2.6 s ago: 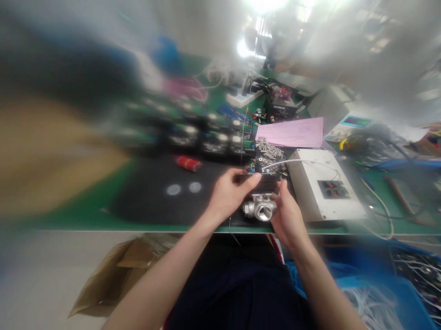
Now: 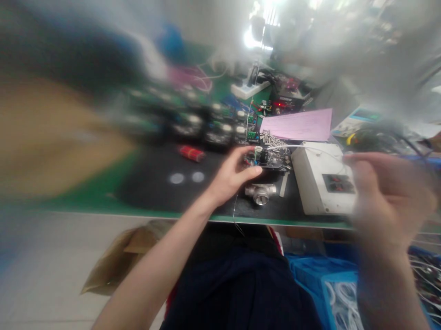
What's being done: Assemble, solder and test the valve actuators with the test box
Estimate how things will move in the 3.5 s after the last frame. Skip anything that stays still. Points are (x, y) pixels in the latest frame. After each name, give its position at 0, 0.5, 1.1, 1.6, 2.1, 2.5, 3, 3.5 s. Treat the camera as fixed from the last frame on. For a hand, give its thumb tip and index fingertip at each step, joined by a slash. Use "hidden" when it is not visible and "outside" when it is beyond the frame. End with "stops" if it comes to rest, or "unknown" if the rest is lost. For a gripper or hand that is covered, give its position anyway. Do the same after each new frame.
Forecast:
left hand: (260, 170)/(256, 150) (261, 173)/(257, 151) (268, 156)/(272, 153) (277, 155)/(275, 157) (272, 157)/(272, 158) (272, 158)/(272, 158) (270, 160)/(270, 160) (267, 160)/(270, 160)
right hand: (346, 167)/(345, 157) (261, 183)/(276, 154) (269, 173)/(277, 156) (281, 164)/(278, 160) (278, 166)/(278, 159) (275, 167)/(278, 159) (272, 172)/(278, 158) (272, 171)/(277, 158)

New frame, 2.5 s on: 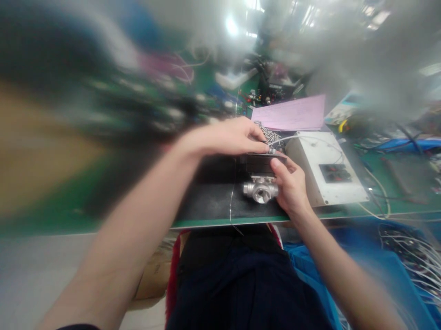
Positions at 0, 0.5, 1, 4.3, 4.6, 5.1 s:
black valve actuator with steel valve and white cable: (263, 166) (258, 170) (258, 169) (263, 177) stops
left hand: (267, 152)/(266, 152) (265, 154)/(264, 154) (262, 155)/(264, 154) (230, 188)/(229, 171) (235, 193)/(232, 171) (239, 191)/(236, 171)

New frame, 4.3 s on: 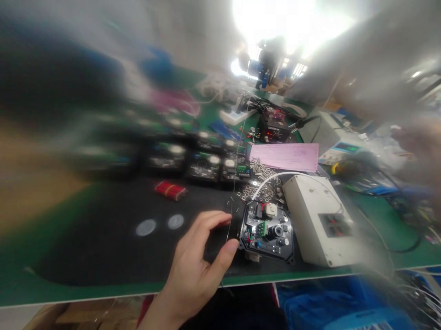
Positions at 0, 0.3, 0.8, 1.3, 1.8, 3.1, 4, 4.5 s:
left hand: (228, 241)/(228, 220) (233, 247)/(231, 221) (238, 246)/(236, 220) (242, 250)/(239, 223) (243, 252)/(240, 225) (244, 253)/(240, 225) (246, 254)/(241, 227) (264, 269)/(246, 198)

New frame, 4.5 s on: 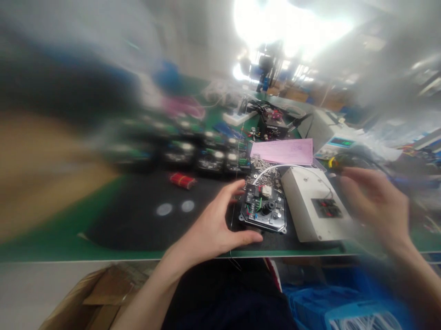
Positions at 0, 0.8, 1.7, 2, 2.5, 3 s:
black valve actuator with steel valve and white cable: (264, 208) (265, 216) (255, 220) (254, 221) (261, 224) (265, 222)
left hand: (260, 236)/(245, 182) (262, 248)/(243, 198) (247, 250)/(261, 201) (243, 248)/(264, 206) (263, 239)/(272, 230) (259, 235)/(269, 231)
right hand: (346, 184)/(343, 174) (272, 243)/(283, 222) (282, 262)/(289, 257) (262, 249)/(283, 206) (262, 240)/(274, 201) (260, 241)/(274, 200)

